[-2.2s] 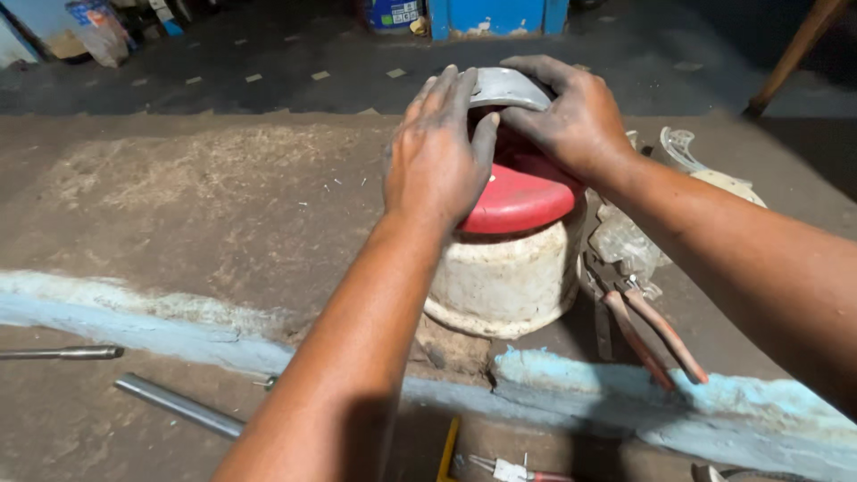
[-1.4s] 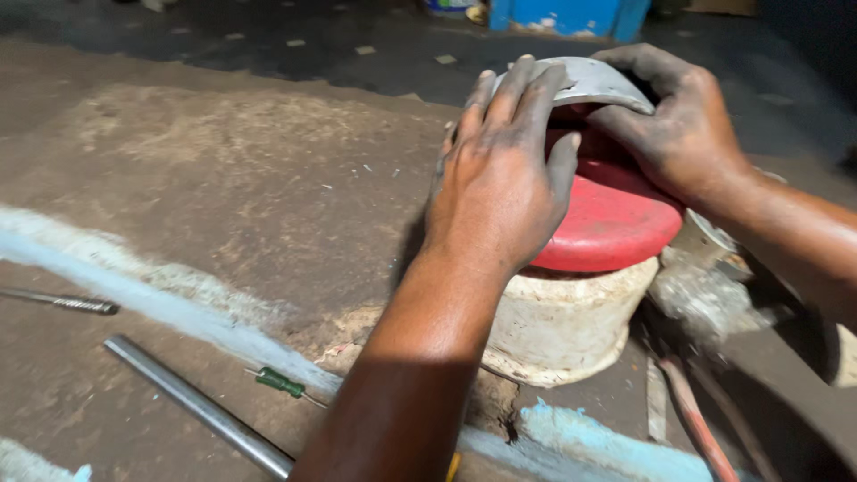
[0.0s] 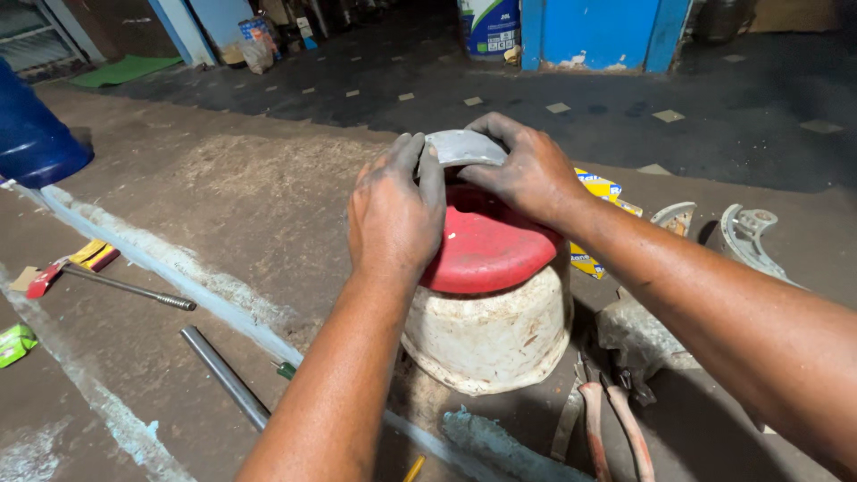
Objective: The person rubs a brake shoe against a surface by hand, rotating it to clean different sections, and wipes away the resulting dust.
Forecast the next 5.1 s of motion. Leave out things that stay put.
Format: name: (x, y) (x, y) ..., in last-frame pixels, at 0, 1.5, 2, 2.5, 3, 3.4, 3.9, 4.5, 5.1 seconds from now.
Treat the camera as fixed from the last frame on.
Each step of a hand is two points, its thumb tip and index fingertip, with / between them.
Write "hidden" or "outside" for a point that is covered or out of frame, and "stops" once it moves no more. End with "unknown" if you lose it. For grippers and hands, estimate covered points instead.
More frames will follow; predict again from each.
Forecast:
curved grey metal brake shoe: (453, 151) (449, 161) (462, 170) (438, 143) (453, 148) (454, 168) (457, 170) (458, 168) (455, 163)
left hand: (429, 149)/(417, 135) (427, 166)/(420, 156) (453, 181)/(436, 175) (441, 135)/(428, 137) (437, 152)/(425, 154) (433, 158)/(426, 151) (445, 160)/(432, 155) (444, 167)/(434, 157) (448, 165)/(439, 156)
right hand: (464, 175)/(468, 142) (461, 182)/(465, 146) (475, 174)/(476, 139) (436, 156)/(447, 127) (454, 168)/(461, 132) (455, 185)/(462, 149) (458, 191)/(465, 153) (458, 190)/(466, 153) (453, 189)/(469, 148)

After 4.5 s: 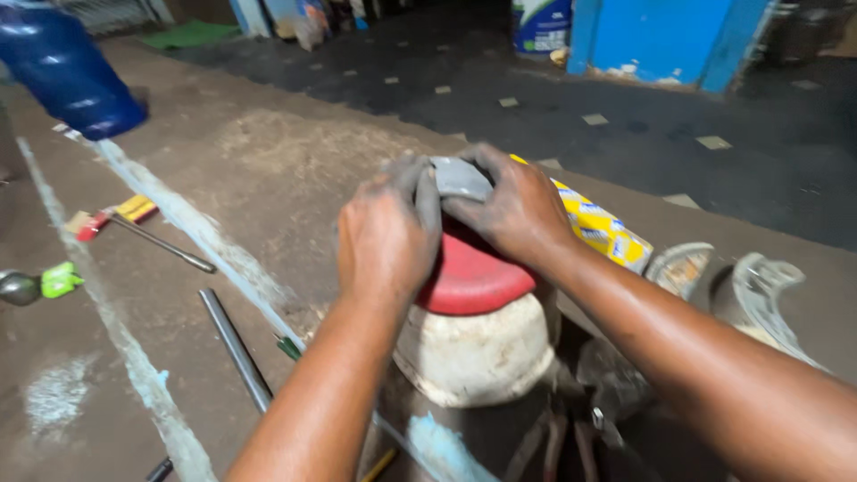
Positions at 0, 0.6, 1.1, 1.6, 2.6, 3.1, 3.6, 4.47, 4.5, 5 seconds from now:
curved grey metal brake shoe: (449, 179) (447, 174) (436, 178) (436, 176) (439, 184) (426, 187) (427, 189) (415, 193) stops
left hand: (428, 179)/(424, 167) (429, 179)/(424, 168) (422, 192)/(424, 175) (403, 175)/(403, 166) (409, 172)/(411, 151) (395, 171)/(396, 161) (441, 188)/(444, 176) (375, 183)/(376, 173) (378, 183)/(379, 172) (366, 182)/(367, 172)
right hand: (444, 202)/(461, 164) (440, 200)/(464, 159) (437, 206)/(461, 167) (441, 205)/(463, 165) (423, 213)/(452, 163) (430, 219)/(451, 173) (443, 218)/(453, 175) (421, 221)/(448, 172) stops

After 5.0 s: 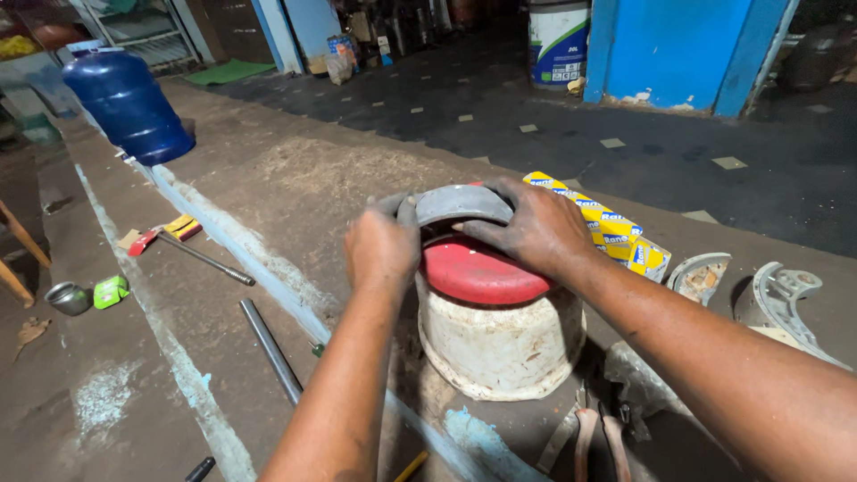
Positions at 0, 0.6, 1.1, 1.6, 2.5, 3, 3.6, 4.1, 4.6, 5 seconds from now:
curved grey metal brake shoe: (458, 205) (454, 207) (452, 205) (478, 192) (484, 184) (478, 187) (476, 190) (479, 187) (474, 188) (478, 196)
left hand: (413, 197)/(413, 189) (417, 208)/(415, 195) (403, 214)/(400, 207) (437, 202)/(434, 194) (452, 202)/(452, 187) (461, 209)/(457, 194) (431, 206)/(426, 208) (444, 213)/(439, 210) (432, 216)/(424, 218) (432, 226)/(426, 221)
right hand: (461, 232)/(486, 187) (462, 234)/(483, 192) (460, 231)/(482, 188) (499, 205)/(505, 167) (501, 202)/(510, 162) (500, 206)/(507, 167) (500, 207)/(509, 167) (500, 205)/(509, 166) (499, 205)/(507, 168) (496, 212)/(510, 168)

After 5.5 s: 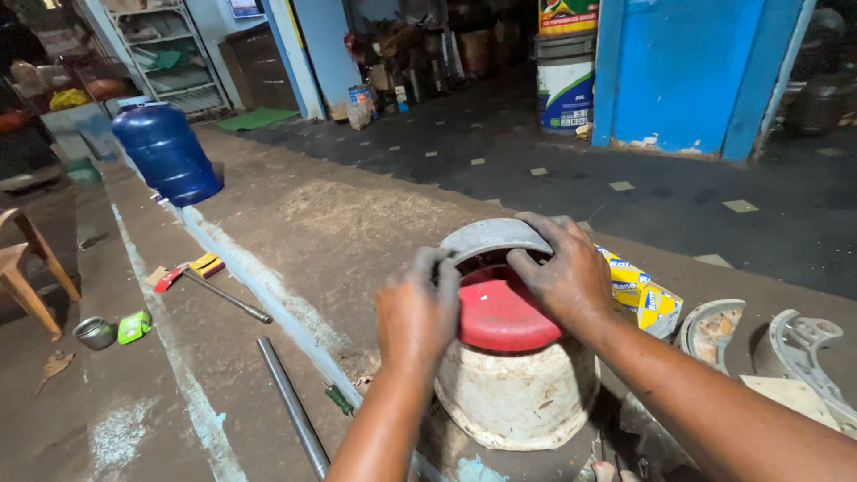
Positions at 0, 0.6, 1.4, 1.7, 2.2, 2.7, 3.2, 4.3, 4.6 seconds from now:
left hand: (447, 260)/(447, 252) (460, 255)/(456, 254) (430, 244)/(426, 252) (462, 237)/(455, 233) (460, 226)/(458, 223) (505, 243)/(503, 234) (470, 255)/(466, 242) (473, 253)/(470, 242) (442, 251)/(438, 254)

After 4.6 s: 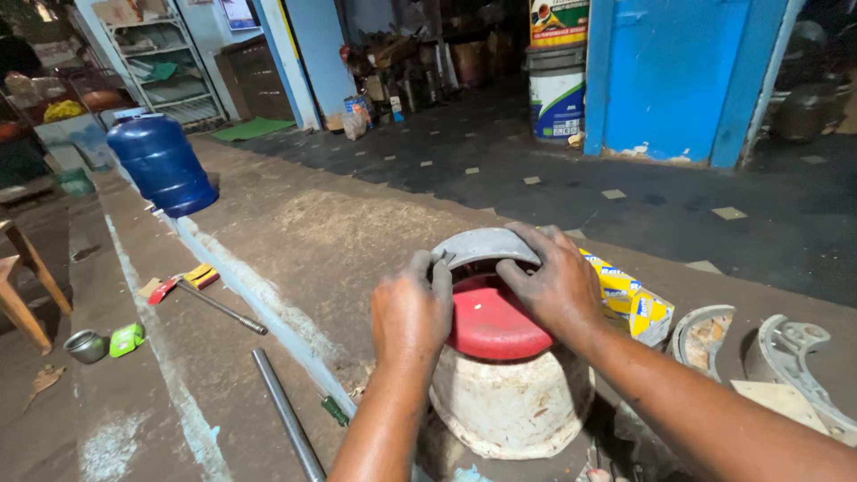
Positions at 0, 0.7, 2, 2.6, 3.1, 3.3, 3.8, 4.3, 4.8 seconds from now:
curved grey metal brake shoe: (483, 248) (501, 248) (476, 257) (472, 248) (485, 261) (482, 267) (484, 266) (502, 258) (507, 254)
small grey piece of sandpaper: hidden hidden (437, 319) (507, 237) (517, 248) (516, 244) hidden hidden hidden
left hand: (442, 266)/(438, 269) (497, 248)/(493, 246) (417, 307)/(433, 304) (473, 316)/(456, 280) (501, 277)/(467, 234) (505, 281)/(466, 248) (502, 279)/(466, 251) (504, 283)/(477, 240) (483, 285)/(472, 237)
right hand: (505, 266)/(514, 228) (502, 270)/(511, 229) (494, 274)/(507, 222) (514, 235)/(505, 219) (517, 254)/(501, 242) (517, 250)/(503, 235) (530, 277)/(515, 254) (552, 277)/(539, 250) (552, 290)/(544, 239)

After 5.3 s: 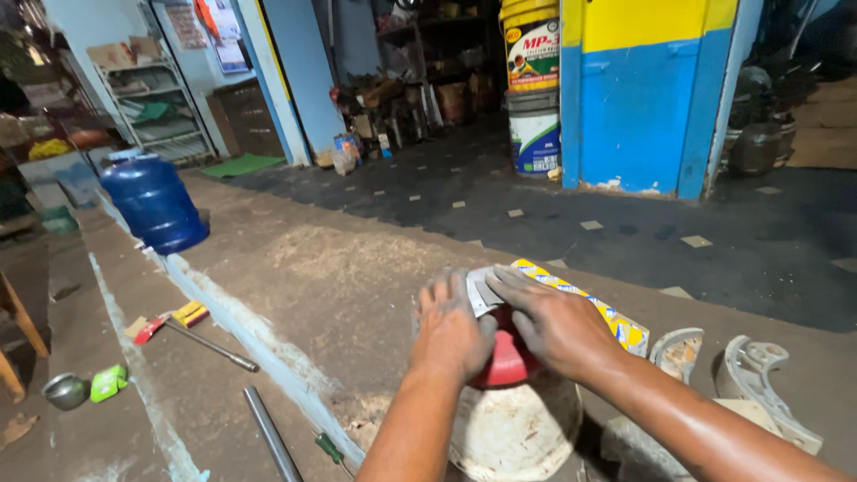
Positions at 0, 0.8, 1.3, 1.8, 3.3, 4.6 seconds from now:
curved grey metal brake shoe: (485, 292) (493, 294) (480, 302) (484, 303) (503, 312) (501, 320)
small grey piece of sandpaper: hidden hidden hidden hidden (536, 289) (525, 312)
left hand: (489, 321)/(459, 273) (501, 327)/(472, 277) (484, 316)/(464, 271) (497, 336)/(464, 285) (498, 328)/(501, 304) (512, 329)/(493, 298)
right hand: (517, 317)/(491, 277) (497, 319)/(519, 264) (470, 335)/(496, 272) (504, 306)/(508, 270) (562, 311)/(527, 281) (540, 334)/(517, 301)

